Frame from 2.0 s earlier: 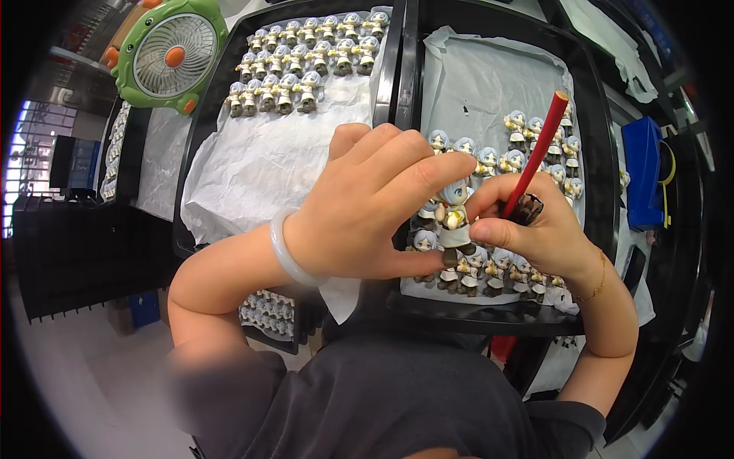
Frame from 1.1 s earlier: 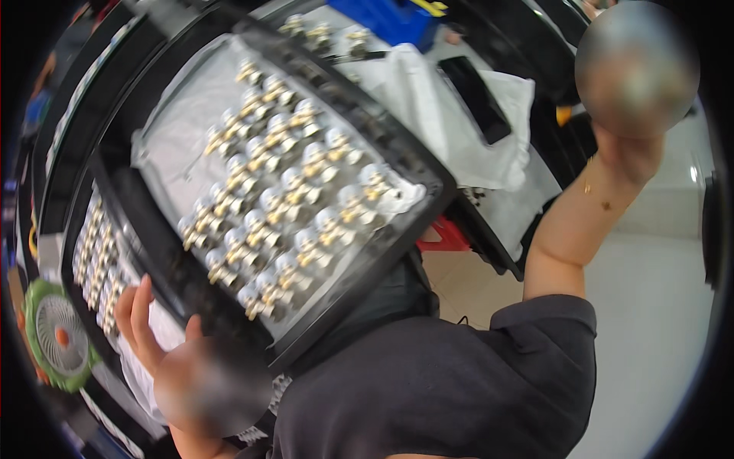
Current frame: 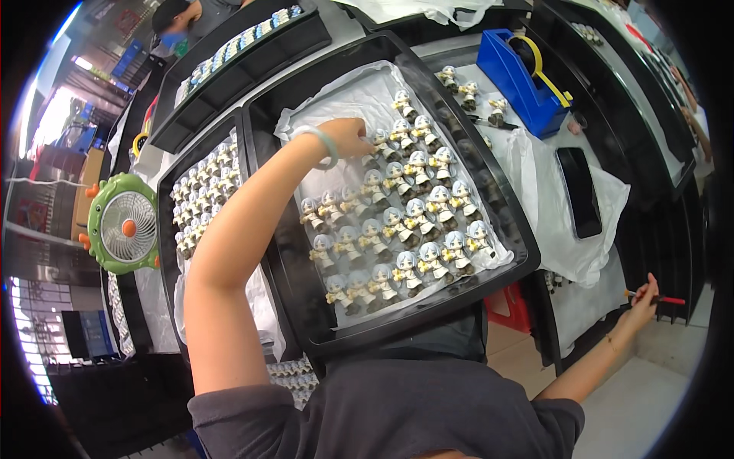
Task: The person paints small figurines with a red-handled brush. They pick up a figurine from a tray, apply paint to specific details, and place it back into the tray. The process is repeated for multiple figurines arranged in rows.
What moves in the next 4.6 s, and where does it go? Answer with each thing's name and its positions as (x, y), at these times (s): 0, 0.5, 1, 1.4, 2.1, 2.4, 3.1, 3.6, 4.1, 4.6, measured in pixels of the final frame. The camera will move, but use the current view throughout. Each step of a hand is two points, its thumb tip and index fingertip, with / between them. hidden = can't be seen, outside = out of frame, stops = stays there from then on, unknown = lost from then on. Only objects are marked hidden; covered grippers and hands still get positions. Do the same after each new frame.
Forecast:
red-handled brush held with a dark tool: (658, 298) (508, 132) (333, 136) (337, 135) (332, 145) (340, 129) (367, 126) (293, 197) (320, 134) (319, 134)
blue-haired figurine: (324, 172) (274, 197) (269, 258) (290, 256) (281, 248) (214, 203) (234, 210) stops
blue-haired figurine: (382, 143) (382, 143) (382, 143) (382, 143) (382, 143) (382, 143) (377, 145) (291, 261) (244, 257) (267, 267)
left hand: (366, 145)/(359, 135) (262, 224)/(275, 157) (279, 297)/(258, 212) (289, 276)/(270, 222) (284, 274)/(260, 215) (226, 220)/(204, 184) (221, 209)/(218, 181) (318, 295)/(306, 222) (265, 327)/(270, 218) (305, 287)/(282, 228)
right hand: (653, 283)/(650, 273) (546, 61)/(461, 97) (320, 113)/(318, 166) (327, 109)/(323, 164) (320, 122)/(324, 172) (326, 103)/(330, 149) (393, 139)/(396, 129) (309, 247)/(318, 233) (311, 161)/(319, 176) (313, 159)/(321, 174)

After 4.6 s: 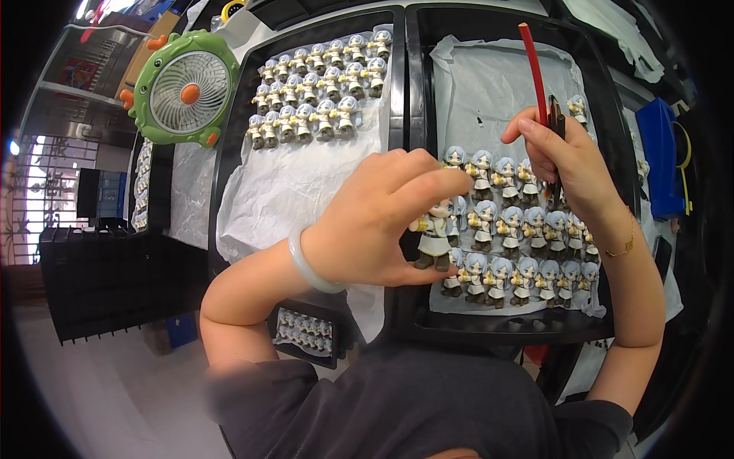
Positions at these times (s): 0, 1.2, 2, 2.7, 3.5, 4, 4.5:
red-handled brush held with a dark tool: (540, 101) (542, 102) (554, 97) (554, 98) (439, 209) (460, 151) (552, 82)
blue-haired figurine: (435, 233) (424, 198) (367, 110) stops
blue-haired figurine: (577, 109) (577, 109) (577, 109) (577, 109) (577, 109) (560, 87) (442, 69)
left hand: (437, 261)/(466, 186) (429, 256)/(442, 141) (374, 133)/(377, 92) (274, 146)/(280, 105) (399, 97)/(421, 73) (555, 104)/(547, 89) (391, 66)/(425, 40)
right hand: (523, 122)/(513, 141) (525, 120)/(512, 141) (533, 118)/(520, 142) (534, 117)/(521, 140) (473, 251)/(474, 268) (475, 207)/(479, 235) (535, 92)/(512, 145)

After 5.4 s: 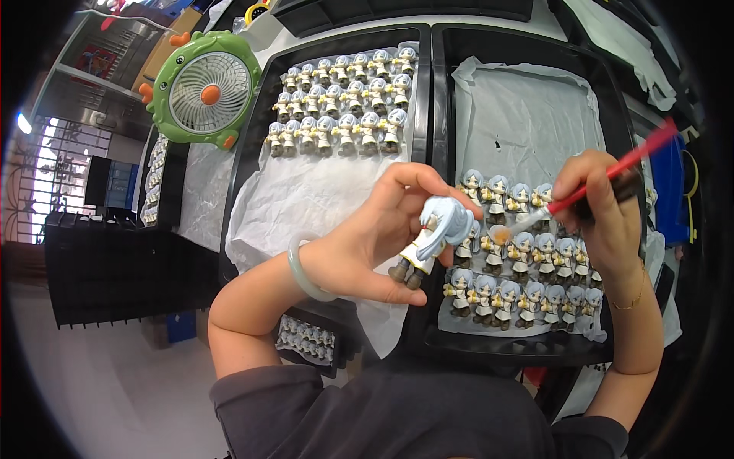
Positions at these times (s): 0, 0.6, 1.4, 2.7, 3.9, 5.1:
red-handled brush held with a dark tool: (591, 187) (603, 220) (587, 207) (622, 157) (604, 146) (593, 155)
blue-haired figurine: (430, 239) (455, 270) (436, 261) (269, 174) stops
blue-haired figurine: (471, 186) (471, 186) (471, 186) (471, 186) (441, 239) (452, 253)
left hand: (421, 313)/(447, 183) (431, 334)/(472, 226) (441, 289)/(448, 220) (426, 183)/(455, 165) (415, 303)/(464, 184) (448, 287)/(451, 216)
right hand: (598, 164)/(560, 199) (603, 230)/(571, 225) (583, 198)/(562, 209) (627, 136)/(593, 141) (600, 127)/(570, 140) (595, 136)/(565, 151)

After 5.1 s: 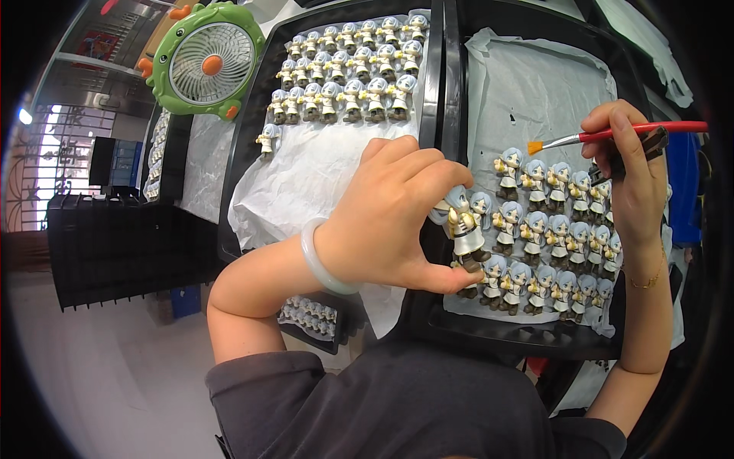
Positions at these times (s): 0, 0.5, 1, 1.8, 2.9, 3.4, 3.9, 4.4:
red-handled brush held with a dark tool: (617, 133) (613, 133) (609, 135) (676, 107) (629, 134) (624, 139) (618, 143) (617, 145)
blue-haired figurine: (462, 227) (443, 191) (282, 146) stops
blue-haired figurine: hidden hidden hidden hidden (442, 189) (445, 210) (440, 225) (450, 226)
left hand: (456, 265)/(462, 186) (426, 216)/(439, 127) (278, 163)/(281, 121) (605, 140)/(595, 128) (424, 256)/(448, 126) (437, 245)/(460, 166) (450, 267)/(448, 185) (445, 268)/(459, 190)
right hand: (620, 112)/(587, 125) (620, 114)/(589, 127) (626, 115)/(595, 125) (674, 91)/(639, 83) (624, 114)/(591, 131) (629, 118)/(592, 132) (625, 121)/(590, 135) (624, 123)/(589, 140)

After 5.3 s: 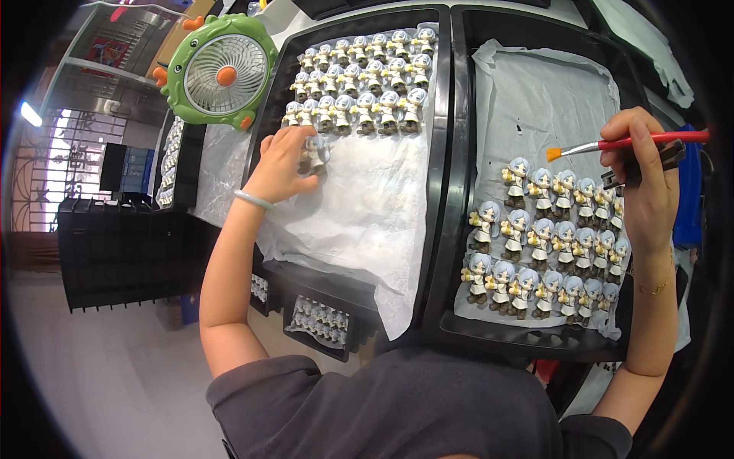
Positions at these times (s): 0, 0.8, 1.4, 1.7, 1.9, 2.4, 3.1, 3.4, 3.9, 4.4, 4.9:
red-handled brush held with a dark tool: (625, 143) (662, 126) (698, 154) (662, 152) (644, 150) (638, 150) (631, 154) (630, 155) (629, 153) (656, 139) (656, 133)
blue-haired figurine: hidden hidden (512, 62) (445, 180) (446, 199) (456, 215) (465, 236) (468, 239) (328, 152) (340, 149) (340, 149)
blue-haired figurine: (516, 180) (516, 180) (516, 180) (516, 180) (516, 180) (516, 180) (516, 180) (516, 180) (516, 180) (516, 180) (517, 155)
left hand: (312, 174)/(315, 134) (601, 151)/(596, 134) (506, 54)/(518, 41) (438, 251)/(461, 126) (438, 267)/(462, 140) (448, 274)/(483, 165) (458, 284)/(471, 194) (460, 279)/(473, 189) (330, 177)/(334, 133) (483, 163)/(503, 155) (512, 149)/(517, 126)
right hand: (644, 122)/(611, 131) (648, 115)/(622, 112) (691, 134)/(660, 130) (672, 129)/(633, 135) (654, 129)/(616, 139) (649, 129)/(612, 143) (645, 132)/(610, 148) (646, 133)/(610, 150) (647, 131)/(611, 146) (665, 120)/(628, 121) (669, 114)/(633, 115)

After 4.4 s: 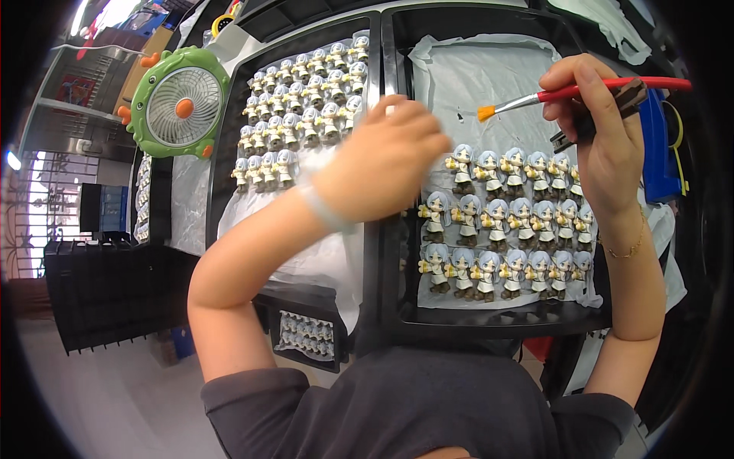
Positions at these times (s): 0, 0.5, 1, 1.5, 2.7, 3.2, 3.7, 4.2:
red-handled brush held with a dark tool: (583, 90) (582, 83) (570, 96) (562, 104) (565, 106) (582, 81) (589, 99) (565, 106)
blue-haired figurine: (461, 168) (449, 142) (376, 206) (398, 226) (300, 165) stops
blue-haired figurine: (487, 171) (487, 171) (487, 171) (487, 171) (487, 171) (487, 174) (403, 176) (393, 210)
left hand: (418, 157)/(436, 145) (443, 138)/(447, 115) (373, 267)/(384, 146) (395, 259)/(413, 180) (297, 190)/(306, 144) (484, 170)/(473, 153) (388, 163)/(427, 134) (397, 272)/(410, 152)
right hand: (588, 67)/(548, 81) (593, 59)/(552, 72) (588, 72)/(545, 88) (579, 77)/(543, 99) (585, 77)/(546, 96) (574, 59)/(536, 75) (596, 74)/(552, 92) (580, 80)/(540, 100)

